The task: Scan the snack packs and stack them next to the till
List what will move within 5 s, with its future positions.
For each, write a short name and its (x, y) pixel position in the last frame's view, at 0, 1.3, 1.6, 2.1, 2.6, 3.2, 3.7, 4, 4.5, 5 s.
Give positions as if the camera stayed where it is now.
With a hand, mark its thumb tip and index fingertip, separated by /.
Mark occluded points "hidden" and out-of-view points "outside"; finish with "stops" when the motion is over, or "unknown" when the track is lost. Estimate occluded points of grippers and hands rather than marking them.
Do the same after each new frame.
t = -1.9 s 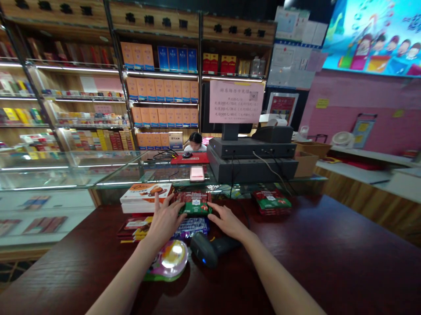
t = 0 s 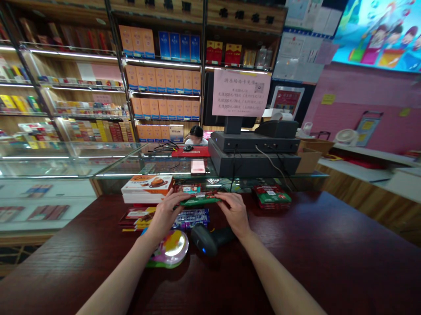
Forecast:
green and red snack pack: (199, 199) (198, 201) (196, 202) (194, 203) (190, 201) (188, 200) (184, 198) (183, 197) (180, 195) (179, 193)
black handheld barcode scanner: (209, 239) (209, 239) (209, 239) (209, 239) (209, 239) (209, 239) (209, 239) (208, 238) (216, 212) (211, 212)
left hand: (183, 204)/(190, 196) (191, 214)/(188, 182) (188, 211)/(188, 182) (186, 210)/(187, 185) (184, 210)/(185, 185) (183, 210)/(182, 186) (179, 208)/(179, 184) (178, 207)/(177, 184) (174, 203)/(173, 181) (173, 202)/(172, 181)
right hand: (220, 199)/(214, 196) (214, 195)/(215, 200) (211, 197)/(214, 202) (210, 198)/(212, 202) (214, 197)/(212, 193) (227, 218)/(222, 209) (226, 243)/(214, 219) (228, 241)/(211, 224) (226, 223)/(221, 207) (222, 224)/(217, 208)

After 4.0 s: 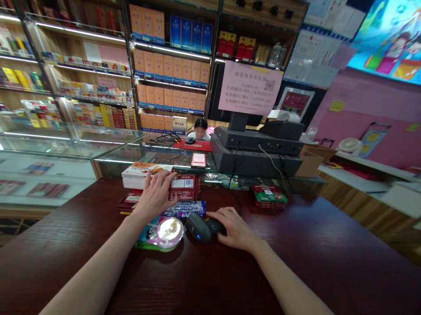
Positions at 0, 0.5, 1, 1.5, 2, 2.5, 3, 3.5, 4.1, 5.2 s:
green and red snack pack: (182, 187) (179, 184) (179, 183) (179, 183) (179, 183) (180, 184) (188, 186) (200, 195) (202, 195) (207, 195)
black handheld barcode scanner: (203, 227) (213, 204) (209, 204) (208, 206) (203, 224) (202, 230) stops
left hand: (176, 196)/(177, 174) (173, 192)/(173, 170) (172, 191)/(173, 170) (172, 191)/(173, 170) (172, 192)/(173, 170) (174, 192)/(175, 169) (181, 195)/(183, 172) (191, 202)/(196, 178) (193, 203)/(196, 177) (186, 194)/(189, 196)
right hand: (221, 233)/(207, 215) (222, 216)/(218, 200) (217, 217)/(214, 201) (216, 218)/(214, 204) (215, 231)/(209, 211) (214, 241)/(206, 219) (218, 203)/(215, 193) (216, 200)/(215, 197) (217, 200)/(218, 203) (226, 199)/(222, 196)

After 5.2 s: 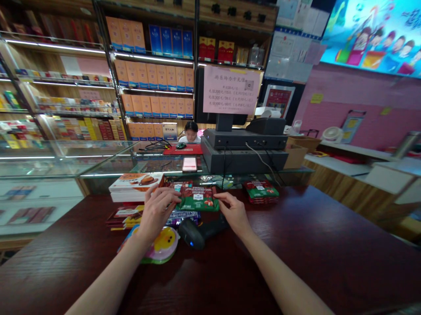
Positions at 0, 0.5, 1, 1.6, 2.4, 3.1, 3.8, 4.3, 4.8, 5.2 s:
green and red snack pack: (198, 199) (196, 195) (197, 194) (208, 190) (253, 186) (264, 184) stops
left hand: (176, 200)/(179, 202) (176, 200)/(178, 202) (176, 200)/(179, 201) (184, 200)/(195, 190) (235, 200)/(242, 186) (252, 198)/(257, 184) (251, 198)/(254, 186) (252, 199)/(253, 186) (248, 200)/(250, 183) (240, 199)/(243, 185)
right hand: (218, 201)/(214, 198) (210, 212)/(212, 193) (213, 210)/(213, 191) (224, 206)/(224, 187) (268, 200)/(266, 183) (279, 195)/(275, 180) (278, 195)/(272, 182) (278, 194)/(272, 183) (281, 195)/(276, 183) (281, 197)/(274, 184)

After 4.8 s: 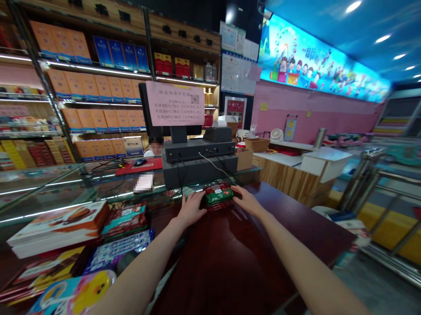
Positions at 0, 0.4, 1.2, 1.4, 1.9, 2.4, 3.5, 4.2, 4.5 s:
left hand: (205, 210)/(206, 192) (196, 212)/(199, 196) (149, 221)/(155, 206) (136, 223)/(142, 210) (108, 233)/(122, 218) (101, 239)/(111, 224) (106, 246)/(112, 230) (108, 240)/(117, 227) (107, 241)/(116, 228)
right hand: (234, 198)/(230, 187) (233, 200)/(227, 188) (202, 212)/(193, 200) (191, 215)/(182, 205) (167, 224)/(158, 213) (149, 228)/(140, 215) (150, 233)/(144, 221) (149, 237)/(142, 222) (149, 237)/(143, 222)

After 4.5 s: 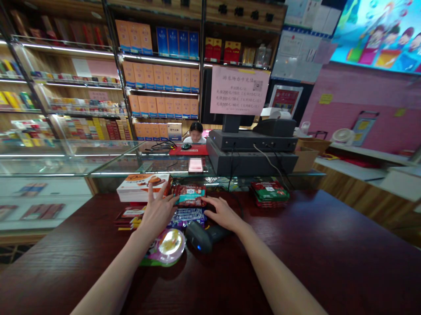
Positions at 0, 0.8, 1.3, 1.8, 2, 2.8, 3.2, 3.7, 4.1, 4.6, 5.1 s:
teal and red snack pack: (190, 194) (193, 196) (194, 196) (193, 191) (194, 188) (192, 198) (190, 199) (191, 202) (188, 202) (184, 198) (181, 200)
left hand: (175, 206)/(181, 198) (178, 208)/(185, 199) (179, 210)/(185, 196) (179, 205)/(183, 190) (180, 202)/(182, 186) (181, 204)/(182, 195) (180, 201)/(176, 199) (181, 199)/(182, 184) (179, 197)/(182, 184) (179, 198)/(178, 182) (184, 209)/(177, 179)
right hand: (206, 213)/(200, 199) (209, 211)/(203, 199) (208, 211)/(203, 199) (210, 206)/(204, 194) (213, 202)/(207, 190) (215, 198)/(212, 197) (212, 196)/(214, 198) (212, 194)/(216, 184) (210, 196)/(208, 194) (203, 211)/(202, 186) (202, 211)/(200, 187)

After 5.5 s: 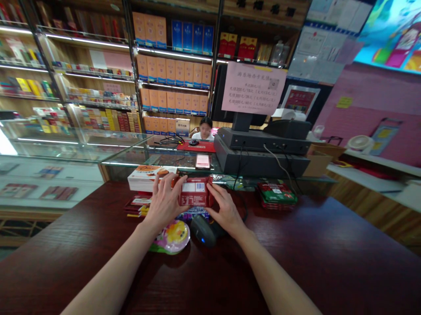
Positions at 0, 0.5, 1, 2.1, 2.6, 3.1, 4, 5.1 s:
teal and red snack pack: (193, 192) (191, 192) (190, 192) (188, 190) (188, 189) (187, 189) (204, 197) (210, 192)
black handheld barcode scanner: (207, 230) (207, 230) (208, 230) (216, 208) (216, 209) (207, 230) stops
left hand: (188, 203)/(186, 177) (185, 203)/(185, 179) (183, 202)/(184, 179) (181, 200)/(183, 178) (181, 199)/(182, 178) (182, 199)/(182, 176) (193, 205)/(198, 181) (192, 195)/(194, 181)
right hand: (208, 207)/(207, 183) (216, 211)/(210, 192) (218, 243)/(212, 206) (223, 219)/(221, 197) (222, 221)/(220, 197) (217, 238)/(208, 213) (220, 202)/(219, 195) (227, 197)/(225, 199)

